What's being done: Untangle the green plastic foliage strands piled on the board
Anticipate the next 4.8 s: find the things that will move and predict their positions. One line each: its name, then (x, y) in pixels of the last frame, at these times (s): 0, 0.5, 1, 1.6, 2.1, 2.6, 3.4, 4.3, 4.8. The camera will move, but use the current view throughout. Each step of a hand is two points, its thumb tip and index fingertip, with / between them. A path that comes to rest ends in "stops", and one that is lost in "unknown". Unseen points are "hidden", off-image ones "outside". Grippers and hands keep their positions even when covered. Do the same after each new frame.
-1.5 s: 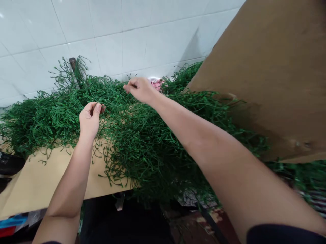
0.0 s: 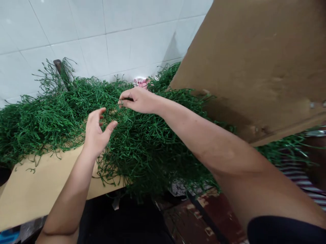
left hand: (118, 122)/(109, 111) (113, 116)/(112, 122) (102, 117)/(99, 122) (124, 121)/(117, 108) (118, 110)/(116, 118) (126, 117)/(122, 123) (109, 138)/(108, 147) (108, 108)/(108, 124) (113, 131)/(113, 144)
right hand: (117, 105)/(120, 110) (116, 114)/(118, 119) (134, 96)/(132, 100) (127, 108)/(127, 108) (117, 115)/(125, 119) (115, 111)/(125, 117) (151, 78)/(156, 88) (102, 101)/(111, 109) (126, 74)/(125, 83)

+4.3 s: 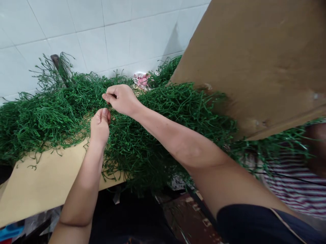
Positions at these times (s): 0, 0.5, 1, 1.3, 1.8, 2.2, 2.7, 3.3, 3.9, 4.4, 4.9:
left hand: (107, 103)/(108, 119) (113, 127)/(113, 140) (119, 132)/(121, 129) (113, 129)/(117, 126) (111, 106)/(95, 97) (105, 107)/(103, 109) (102, 111)/(103, 115) (105, 118)/(104, 127) (87, 128)/(89, 141) (98, 122)/(99, 132) (100, 132)/(100, 144)
right hand: (101, 96)/(110, 104) (126, 68)/(125, 77) (88, 114)/(90, 117) (122, 109)/(128, 106) (109, 95)/(115, 104) (111, 94)/(116, 105) (116, 98)/(112, 93) (102, 102)/(120, 108) (123, 76)/(134, 89) (98, 118)/(112, 114) (124, 88)/(127, 96)

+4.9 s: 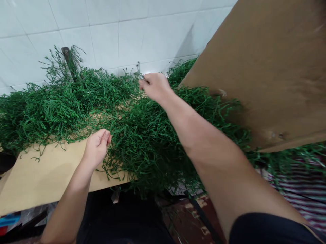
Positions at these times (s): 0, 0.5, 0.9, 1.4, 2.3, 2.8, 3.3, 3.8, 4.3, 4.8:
short green plastic stem: hidden (120, 100) (118, 103) (121, 93) (132, 58) (141, 25) hidden hidden hidden hidden
thin green plastic strand: hidden hidden hidden hidden hidden hidden hidden (119, 101) (125, 105) (144, 149)
left hand: (108, 128)/(107, 140) (110, 124)/(109, 136) (106, 122)/(104, 135) (107, 118)/(104, 116) (110, 120)/(108, 136) (138, 113)/(125, 88) (122, 108)/(123, 100) (119, 106)/(118, 100) (123, 112)/(120, 117) (137, 139)/(136, 152)
right hand: (136, 85)/(138, 93) (115, 94)/(120, 108) (114, 99)/(123, 111) (117, 93)/(129, 106) unknown

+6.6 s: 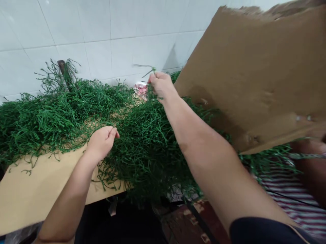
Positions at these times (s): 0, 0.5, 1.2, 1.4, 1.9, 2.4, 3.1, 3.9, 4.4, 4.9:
long branched green plastic stem: hidden (119, 83) (126, 78) (128, 78) (143, 70) (125, 76) (144, 71) (132, 76) (168, 68) hidden
thin green plastic strand: hidden hidden (132, 113) (131, 111) (122, 123) hidden hidden hidden hidden hidden
left hand: (119, 133)/(119, 141) (126, 112)/(124, 109) (120, 121)/(121, 131) (120, 121)/(121, 131) (111, 125)/(112, 136) (121, 114)/(117, 103) (122, 128)/(121, 140) (136, 126)/(137, 129) (142, 154)/(141, 166) unknown

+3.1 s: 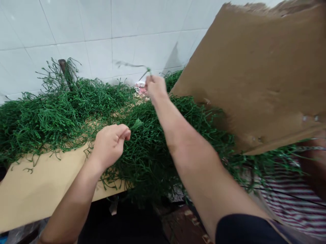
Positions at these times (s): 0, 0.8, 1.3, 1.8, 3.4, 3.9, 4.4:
long branched green plastic stem: (147, 69) (134, 74) (172, 66) hidden hidden hidden hidden
tangled clump of green plastic foliage: hidden hidden hidden (52, 124) (70, 112) (52, 117) (53, 118)
branching green plastic sprig: hidden hidden hidden hidden (140, 84) (187, 85) (234, 55)
left hand: (123, 127)/(122, 138) (138, 125)/(138, 128) (143, 153)/(142, 165) unknown
right hand: (140, 78)/(142, 87) (129, 79)/(134, 93) (159, 74)/(160, 81) (41, 170)/(60, 168) (141, 99)/(146, 97) (179, 98)/(190, 97) (224, 56)/(211, 62)

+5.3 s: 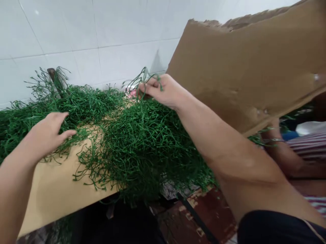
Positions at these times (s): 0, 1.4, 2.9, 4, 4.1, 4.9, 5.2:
branching green plastic sprig: (144, 83) (117, 115) hidden hidden hidden hidden hidden
left hand: (75, 131)/(70, 115) (112, 124)/(106, 141) (113, 150)/(109, 159) (120, 136)/(118, 137) (124, 120)/(115, 110) (120, 108)/(121, 119) (116, 117)/(115, 133)
right hand: (133, 87)/(144, 97) (113, 107)/(121, 105) unknown

